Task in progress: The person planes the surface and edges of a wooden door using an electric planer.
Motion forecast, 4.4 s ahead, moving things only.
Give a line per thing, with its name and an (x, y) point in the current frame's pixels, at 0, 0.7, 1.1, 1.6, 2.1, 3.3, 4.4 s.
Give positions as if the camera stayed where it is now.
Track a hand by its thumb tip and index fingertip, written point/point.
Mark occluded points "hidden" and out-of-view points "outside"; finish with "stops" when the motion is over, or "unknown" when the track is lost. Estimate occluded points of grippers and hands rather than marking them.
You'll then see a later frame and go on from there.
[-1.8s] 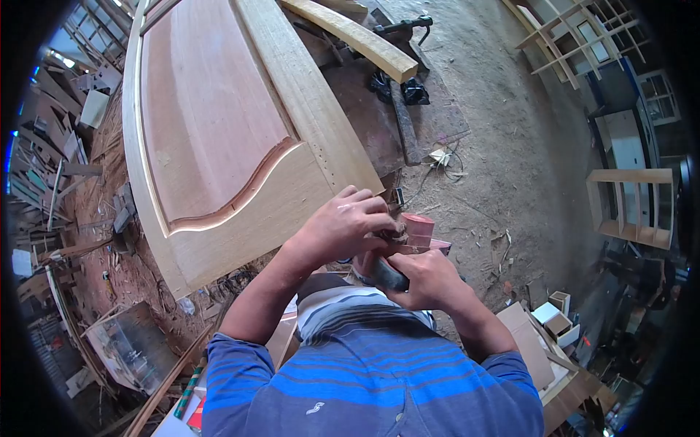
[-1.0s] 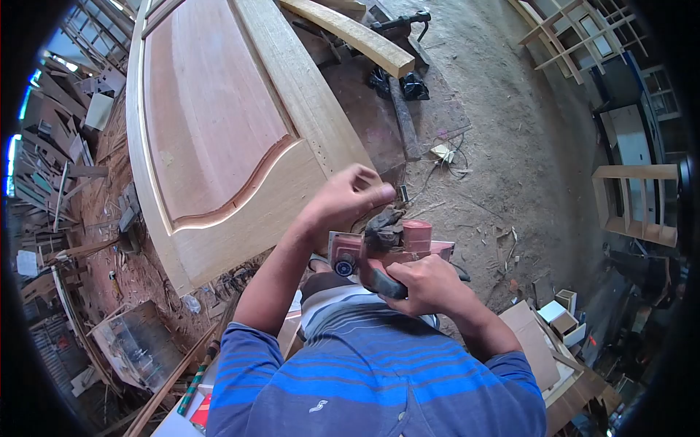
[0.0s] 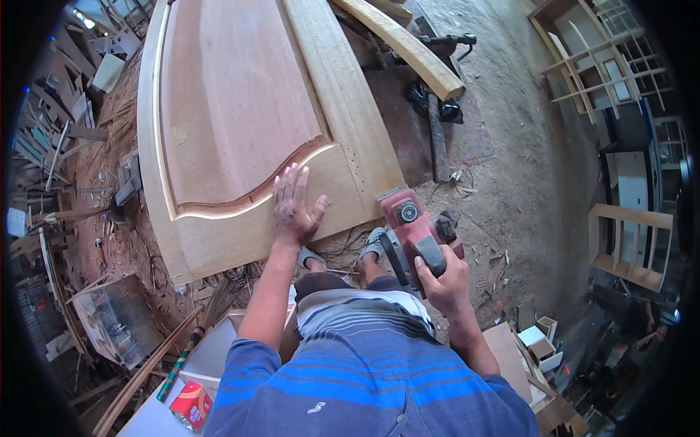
red electric planer: (416, 238) (388, 165) (361, 109) (407, 252) (404, 236) (363, 108) (397, 251)
left hand: (323, 198)/(305, 167) (321, 200)/(303, 167) (322, 198)/(303, 168) (408, 250)/(393, 248) (364, 184)/(358, 160) (332, 172)/(317, 144) (299, 199)/(286, 171)
right hand: (418, 259)/(428, 257) (391, 172)/(401, 176) (357, 95)/(367, 103) (416, 279)/(422, 257) (409, 262)/(419, 258) (359, 93)/(368, 98) (408, 271)/(414, 275)

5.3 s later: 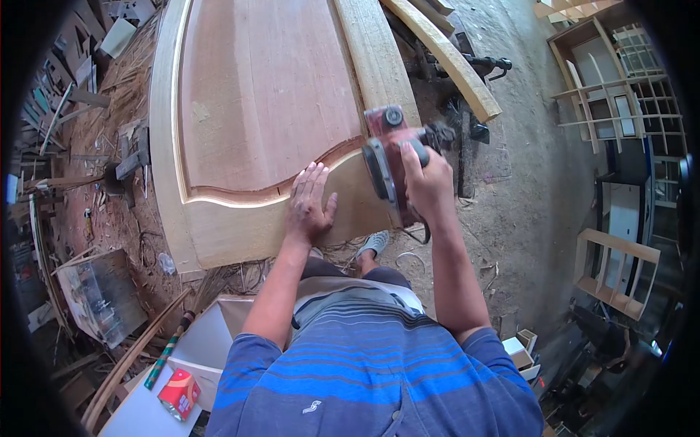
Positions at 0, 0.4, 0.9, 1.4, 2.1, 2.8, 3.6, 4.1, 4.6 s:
red electric planer: (396, 158) (406, 190) (433, 271) (444, 240) (419, 155) (397, 76) (479, 239) (465, 305) (438, 284)
left hand: (333, 195)/(325, 168) (332, 194)/(325, 168) (343, 204)/(329, 169) (382, 208)/(355, 162) (383, 207)/(355, 159) (383, 208)/(354, 160) (380, 206)/(354, 162) (394, 236)/(391, 196) (353, 220)/(334, 182)
right hand: (406, 146)/(409, 162) (415, 179)/(416, 191) (450, 278)/(445, 288) (459, 244)/(454, 258) (434, 137)/(429, 161) (404, 34)/(399, 59) (505, 264)/(491, 267) (479, 316)/(469, 318) (454, 293)/(445, 298)

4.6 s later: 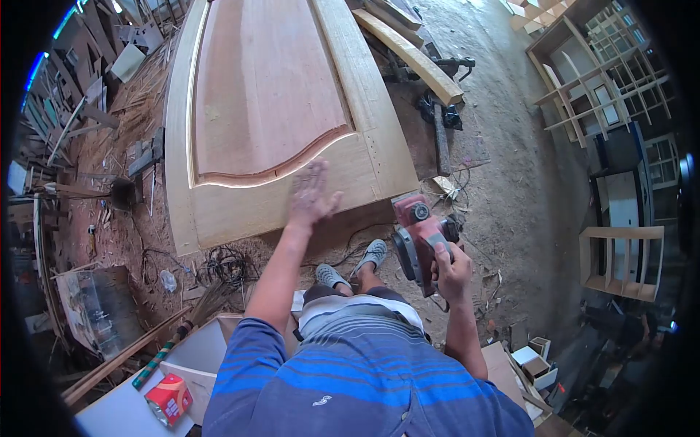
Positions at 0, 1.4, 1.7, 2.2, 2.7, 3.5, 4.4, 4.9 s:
red electric planer: (422, 237) (396, 142) (387, 117) (376, 80) (364, 58) (384, 33) (549, 195) (571, 145)
right hand: (439, 243)/(433, 255) (409, 123)/(407, 145) (397, 90)/(394, 117) (380, 50)/(374, 67) (366, 24)/(363, 44) (389, 41)/(395, 47) (556, 206)/(554, 206) (579, 155)/(577, 154)

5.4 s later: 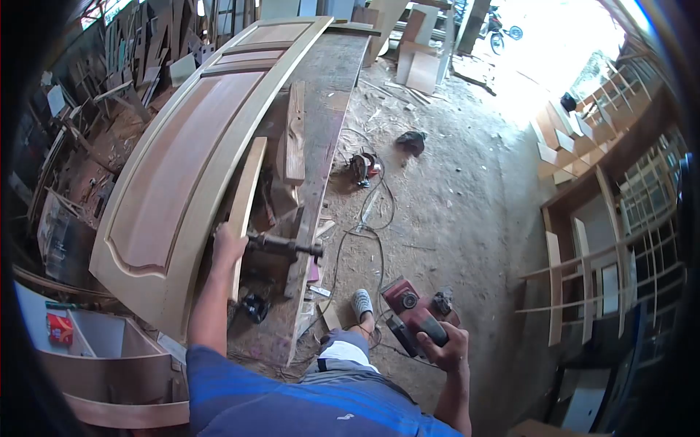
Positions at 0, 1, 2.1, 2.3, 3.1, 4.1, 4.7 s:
red electric planer: (416, 318) (412, 135) (437, 139) (433, 143) (411, 131) (399, 171) (383, 234)
long pale wooden plank: (245, 202) (321, 113) (389, 206) (357, 206) hidden hidden hidden
brown wooden plank: (295, 131) (304, 111) (376, 193) (341, 194) hidden hidden hidden
curved wooden pieces: (281, 188) (281, 188) (281, 188) (281, 188) (280, 167) hidden hidden
left hand: (245, 238)/(226, 222) (317, 150)/(288, 141) (400, 218)/(377, 230) (368, 213)/(347, 228) (298, 175)/(281, 178) (367, 213)/(363, 216) (176, 290)/(156, 300)
right hand: (418, 336)/(430, 327) (425, 140)/(424, 142) (445, 140)/(446, 143) (441, 144)/(443, 147) (420, 132)/(422, 134) (408, 171)/(411, 172) (399, 241)/(407, 239)

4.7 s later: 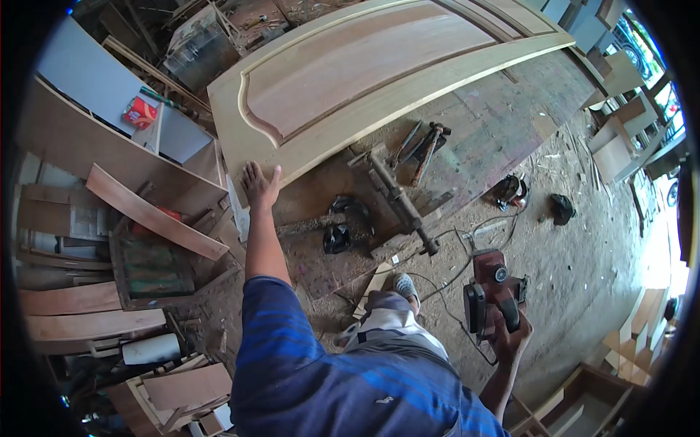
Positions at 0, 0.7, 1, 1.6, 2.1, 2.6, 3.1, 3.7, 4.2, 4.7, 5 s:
red electric planer: (494, 293) (344, 354) (284, 321) (211, 194) (210, 167) (207, 149) (202, 117) (200, 91) (196, 80) (193, 75) (189, 101)
left hand: (279, 166)/(252, 159) (265, 181)/(242, 163) (262, 167)/(244, 146) (215, 163)/(211, 149) (209, 202)/(212, 197) (217, 184)/(220, 181) (218, 161)/(225, 161) (211, 136)/(218, 135) (209, 132)/(221, 131) (191, 109)/(195, 108) (184, 96)/(187, 96)
right hand: (499, 314)/(503, 314) (339, 377)/(352, 377) (274, 341)/(294, 342) (205, 200)/(217, 213) (205, 167)/(219, 177) (202, 149)/(216, 157) (197, 116)/(207, 123) (196, 89)/(205, 96) (193, 77)/(203, 81) (186, 79)/(198, 80) (184, 114)/(191, 108)

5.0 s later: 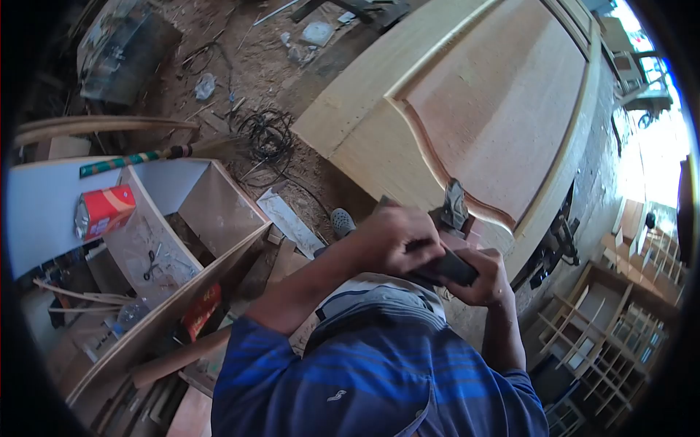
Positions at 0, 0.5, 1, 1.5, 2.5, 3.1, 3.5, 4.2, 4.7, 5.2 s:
red electric planer: (437, 249) (509, 299) (526, 312) (530, 299) (516, 296) (546, 254) (559, 228) (569, 182) (549, 288) (500, 320)
left hand: (436, 252)/(433, 242) (520, 278)/(510, 281) (505, 263)/(513, 233) (435, 229)/(415, 203) (471, 235)/(478, 200) (471, 235)/(476, 198) (469, 235)/(477, 198) (471, 233)/(482, 199) (469, 239)/(482, 200) (481, 270)/(509, 239)
right hand: (442, 280)/(449, 259) (497, 322)/(504, 311) (526, 333)/(528, 326) (532, 318)/(535, 311) (513, 308)/(510, 311) (551, 255)/(545, 260) (572, 222)/(564, 225) (587, 165)/(579, 174) (556, 312)/(541, 311) (502, 338)/(488, 339)

